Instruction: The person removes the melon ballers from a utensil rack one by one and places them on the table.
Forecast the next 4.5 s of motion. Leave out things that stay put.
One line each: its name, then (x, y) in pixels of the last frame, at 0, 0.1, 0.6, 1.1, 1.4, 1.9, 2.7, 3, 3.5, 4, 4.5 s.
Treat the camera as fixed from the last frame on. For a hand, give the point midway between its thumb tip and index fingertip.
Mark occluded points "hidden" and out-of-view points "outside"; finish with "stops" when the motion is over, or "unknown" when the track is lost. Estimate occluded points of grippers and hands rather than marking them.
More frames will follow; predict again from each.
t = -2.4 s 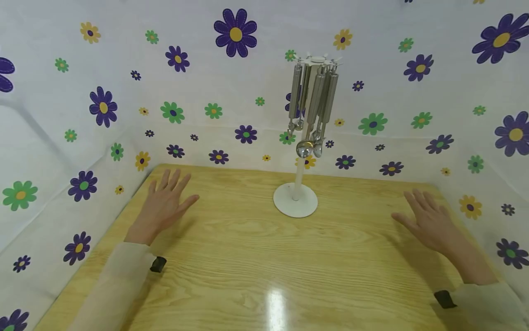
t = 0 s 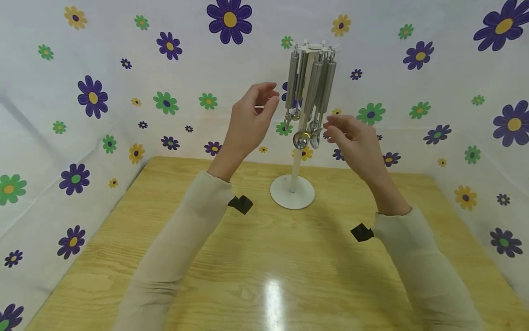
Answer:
steel melon baller: (310, 100) (310, 100) (310, 100) (310, 100) (311, 100) (310, 102) (315, 106) (324, 110) (330, 110) (342, 110) (344, 123)
left hand: (277, 94) (281, 87) (299, 59) (307, 54) (310, 55) (306, 55) stops
right hand: (328, 125) (327, 120) (316, 111) (312, 107) (312, 100) (305, 104) (308, 108) (314, 110) (323, 105) (336, 102) (338, 116)

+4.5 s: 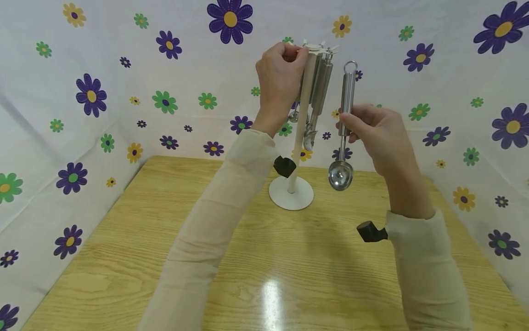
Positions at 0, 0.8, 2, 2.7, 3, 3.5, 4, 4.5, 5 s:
steel melon baller: (345, 124) (333, 159) (319, 191) (319, 200) (322, 200) (333, 203) (338, 206) (334, 208) (332, 210)
right hand: (339, 117) (329, 151) (316, 183) (316, 190) (319, 191) (329, 194) (335, 196) (331, 197) (329, 199)

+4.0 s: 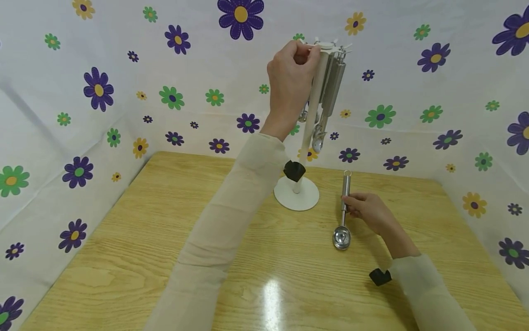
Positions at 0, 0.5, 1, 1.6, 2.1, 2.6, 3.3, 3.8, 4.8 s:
steel melon baller: (345, 208) (340, 210) (338, 212) stops
right hand: (341, 198) (338, 198) (335, 200) (334, 202) (334, 202) (334, 201) (344, 184) (364, 143) (398, 78)

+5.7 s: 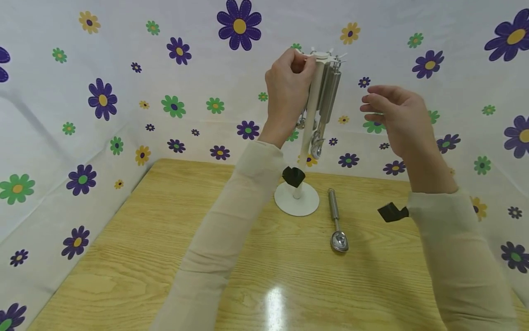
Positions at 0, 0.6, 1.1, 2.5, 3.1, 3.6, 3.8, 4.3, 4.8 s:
steel melon baller: (327, 112) (327, 112) (320, 111) (345, 117) (348, 124) (347, 142) (345, 151) (338, 173) (332, 189)
right hand: (363, 96) (335, 94) (324, 93) (339, 102) (343, 107) (343, 125) (342, 134) (335, 155) (328, 171)

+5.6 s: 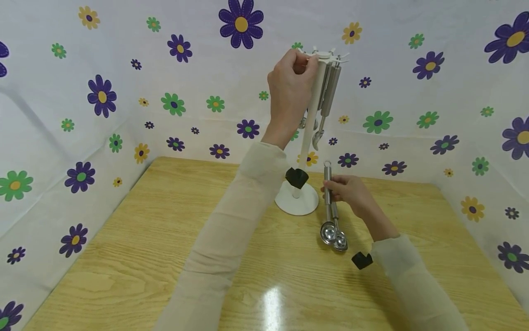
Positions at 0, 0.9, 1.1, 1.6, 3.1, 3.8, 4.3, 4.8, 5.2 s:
steel melon baller: (328, 201) (351, 208) (354, 211) (354, 212) (348, 219) stops
right hand: (324, 182) (344, 189) (347, 191) (347, 193) (342, 203) (353, 190) (365, 164) (382, 134) (398, 110)

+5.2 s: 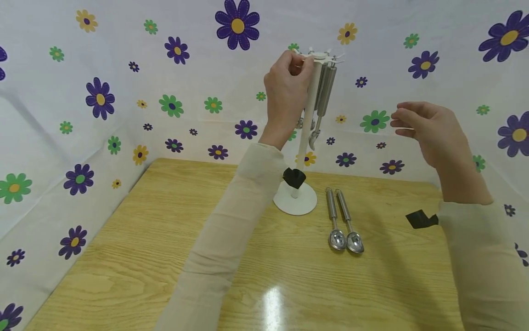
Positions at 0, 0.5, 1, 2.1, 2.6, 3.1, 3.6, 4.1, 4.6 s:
steel melon baller: (322, 107) (322, 107) (322, 107) (322, 107) (322, 107) (320, 107) (319, 110) (341, 106) (364, 106)
right hand: (393, 109) (406, 86) (392, 90) (346, 89) (329, 90) (320, 90) (316, 92) (332, 94) (356, 90)

